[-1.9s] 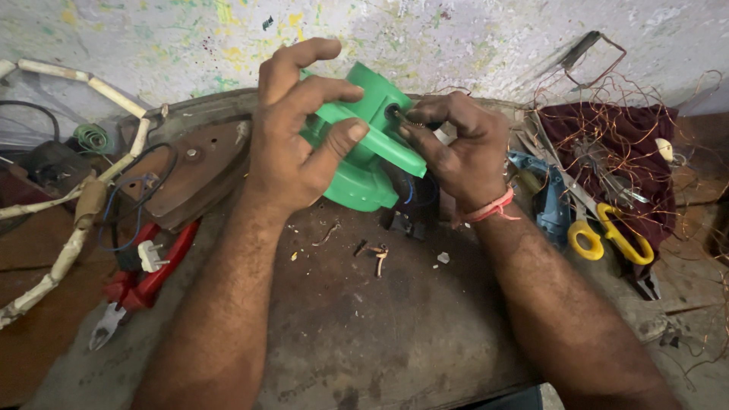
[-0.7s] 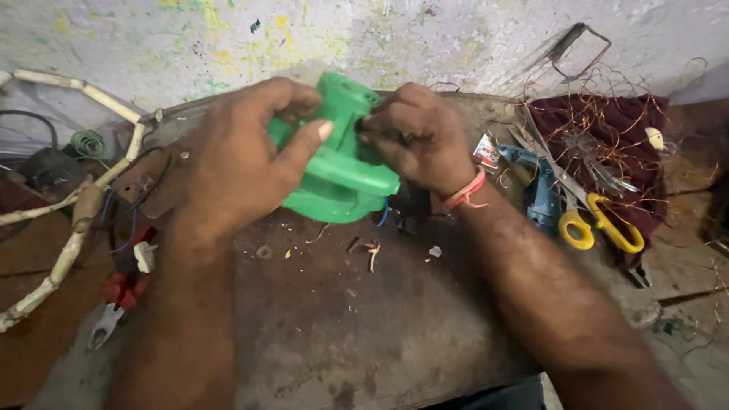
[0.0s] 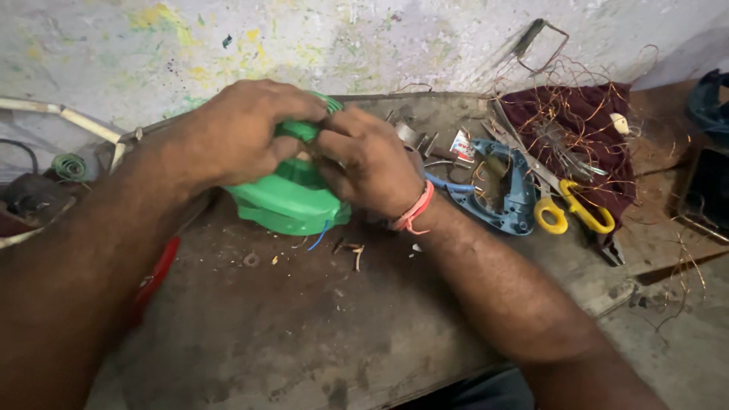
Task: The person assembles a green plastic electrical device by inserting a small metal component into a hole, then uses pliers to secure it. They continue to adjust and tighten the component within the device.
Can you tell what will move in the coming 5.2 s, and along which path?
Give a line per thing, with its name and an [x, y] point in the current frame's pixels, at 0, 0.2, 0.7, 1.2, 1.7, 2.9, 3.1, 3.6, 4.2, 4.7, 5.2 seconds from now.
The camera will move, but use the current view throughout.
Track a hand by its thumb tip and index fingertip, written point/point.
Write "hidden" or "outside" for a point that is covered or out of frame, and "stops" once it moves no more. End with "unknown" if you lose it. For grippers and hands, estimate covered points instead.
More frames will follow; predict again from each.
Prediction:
green plastic blower housing: [290, 182] [295, 185] [296, 197] [292, 193] [282, 185] [312, 159] [314, 159] [318, 156] stops
left hand: [294, 150]/[322, 115] [295, 153]/[313, 113] [303, 171]/[318, 130] [310, 165]/[315, 138] [297, 178]/[303, 93] [324, 123]/[331, 109] [325, 125]/[330, 116] stops
right hand: [319, 163]/[321, 153] [320, 171]/[319, 156] [321, 182]/[323, 171] [325, 178]/[326, 162] [315, 177]/[319, 167] [335, 126]/[345, 119] [355, 123]/[364, 110] [383, 146]/[395, 109] [401, 144]/[404, 117] [404, 136]/[393, 126] [398, 108]/[394, 100]

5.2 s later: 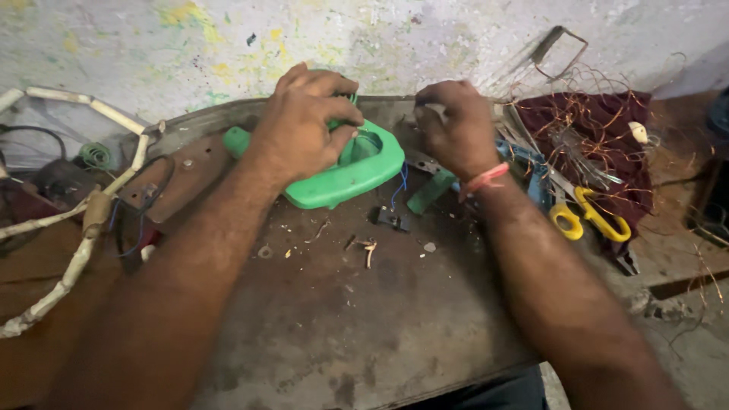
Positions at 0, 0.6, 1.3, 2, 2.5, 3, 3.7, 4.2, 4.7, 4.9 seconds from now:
green plastic blower housing: [344, 159] [340, 158] [336, 165] [335, 167] stops
small dark metal component: hidden [385, 88] [370, 129] [360, 131] [358, 131] stops
left hand: [351, 133]/[356, 122] [351, 132]/[354, 122] [347, 134]/[352, 124] [346, 135]/[349, 125] [345, 136]/[349, 125] [347, 135]/[357, 102] [341, 137]/[347, 129] [343, 134]/[351, 94] stops
right hand: [421, 114]/[417, 106] [384, 100]/[380, 81] [380, 140]/[381, 125] [366, 143]/[371, 129] [368, 138]/[370, 130] [365, 138]/[370, 132] [365, 141]/[365, 134] [365, 144]/[368, 136] [363, 137]/[363, 127] [362, 138]/[363, 129]

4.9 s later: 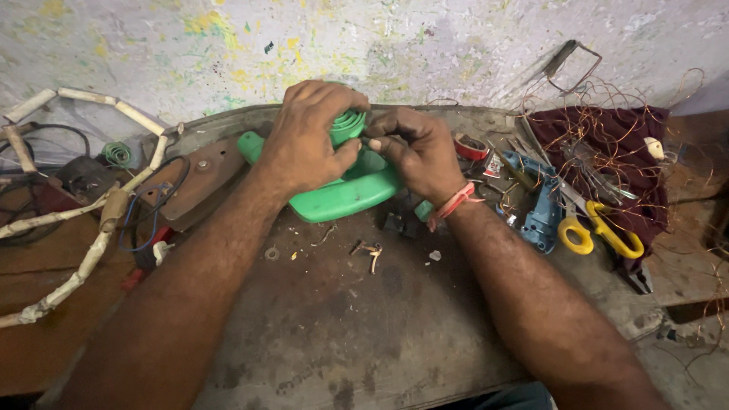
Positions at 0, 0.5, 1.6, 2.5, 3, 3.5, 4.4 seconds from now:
left hand: [355, 143]/[362, 106] [354, 143]/[362, 110] [355, 145]/[366, 119] [356, 149]/[363, 127] [359, 149]/[366, 139] [360, 155]/[360, 143] [363, 153]/[358, 142]
right hand: [371, 145]/[373, 137] [372, 141]/[375, 134] [373, 145]/[375, 140] [375, 155]/[377, 142] [399, 144]/[399, 131] [425, 180]/[426, 173] [368, 156]/[375, 148]

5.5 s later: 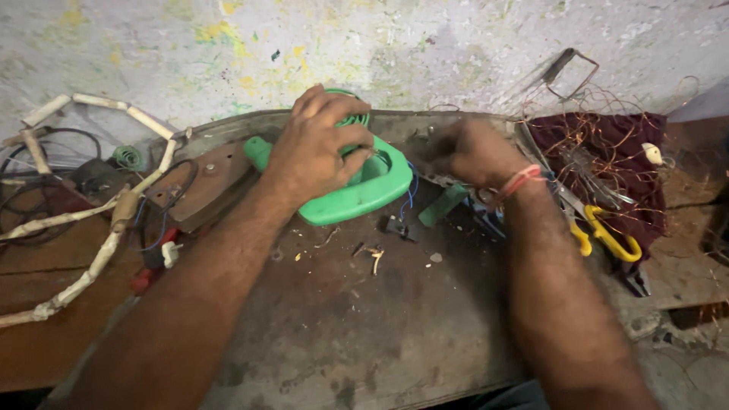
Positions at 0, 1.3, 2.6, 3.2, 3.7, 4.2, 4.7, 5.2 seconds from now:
left hand: [367, 155]/[366, 144] [362, 155]/[364, 145] [362, 153]/[365, 141] [360, 151]/[367, 119] [356, 148]/[368, 119] [356, 150]/[364, 131] stops
right hand: [429, 171]/[428, 159] [387, 160]/[391, 149] [379, 156]/[378, 148] [377, 154]/[375, 148] [373, 155]/[373, 146] [376, 151]/[375, 143] [372, 154]/[375, 144] [370, 150]/[374, 144]

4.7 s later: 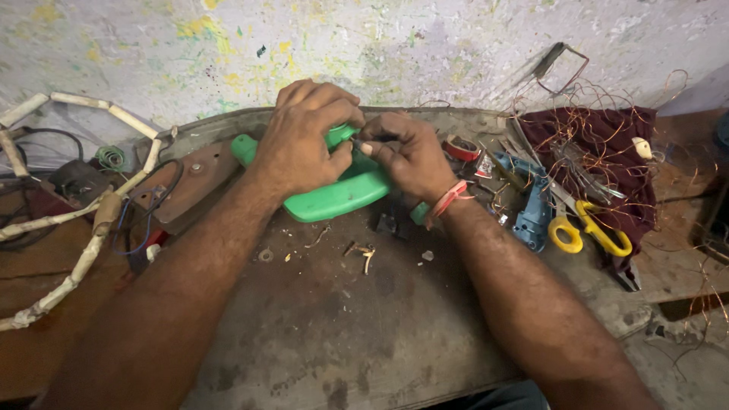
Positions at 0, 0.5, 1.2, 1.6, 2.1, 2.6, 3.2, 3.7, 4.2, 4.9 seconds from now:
left hand: [344, 145]/[355, 126] [343, 147]/[353, 126] [343, 146]/[356, 126] [353, 151]/[356, 129] [354, 149]/[357, 133] [355, 149]/[350, 122] [337, 143]/[349, 111] stops

